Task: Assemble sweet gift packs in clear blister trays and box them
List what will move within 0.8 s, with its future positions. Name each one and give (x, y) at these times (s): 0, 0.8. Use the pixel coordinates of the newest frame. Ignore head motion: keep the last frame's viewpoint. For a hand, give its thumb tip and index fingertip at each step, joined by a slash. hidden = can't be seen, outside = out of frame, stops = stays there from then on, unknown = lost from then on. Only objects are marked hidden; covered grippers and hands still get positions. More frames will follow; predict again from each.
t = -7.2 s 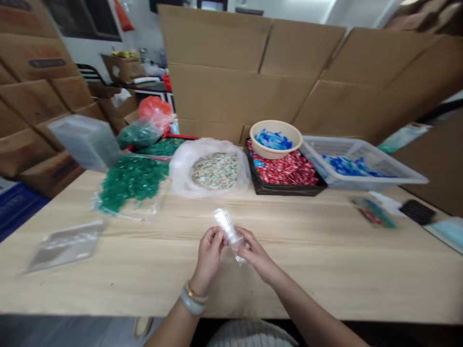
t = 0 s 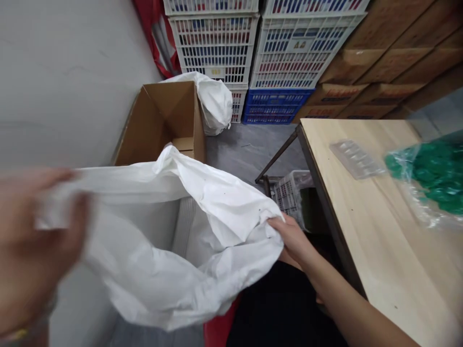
large white sack: (177, 236) (169, 241)
right hand: (266, 221)/(261, 216) (234, 243)/(234, 228)

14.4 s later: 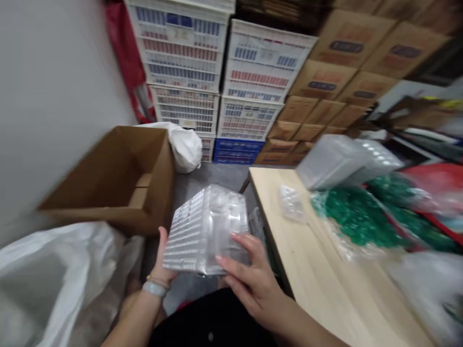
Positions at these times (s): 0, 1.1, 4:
tall stack of clear blister trays: (208, 231) (295, 157) (299, 155)
clear bag of green sweets: (356, 220) (356, 220) (353, 208)
left hand: (165, 227)/(191, 231) (284, 161)/(281, 167) (360, 249)/(369, 253)
right hand: (232, 276)/(219, 260) (314, 150)/(310, 148) outside

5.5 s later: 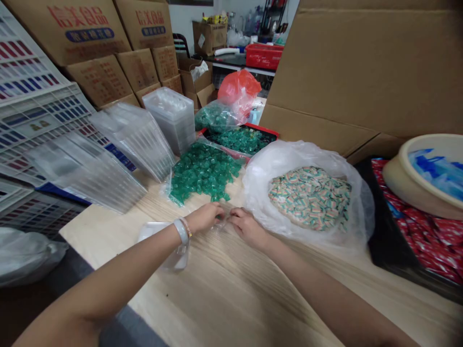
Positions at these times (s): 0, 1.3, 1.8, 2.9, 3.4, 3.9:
tall stack of clear blister trays: (90, 173) (90, 173) (90, 173) (81, 182) (77, 186) (63, 200)
clear blister tray with round pockets: (163, 245) (163, 245) (163, 245) (163, 245) (163, 245) (157, 254)
left hand: (218, 221)/(224, 222) (261, 128)/(257, 130) (206, 195)/(203, 187) outside/(8, 176) unknown
right hand: (233, 223)/(224, 224) (225, 228)/(222, 227) (225, 228)/(219, 225) (36, 195)/(63, 157) (36, 188)/(71, 157) unknown

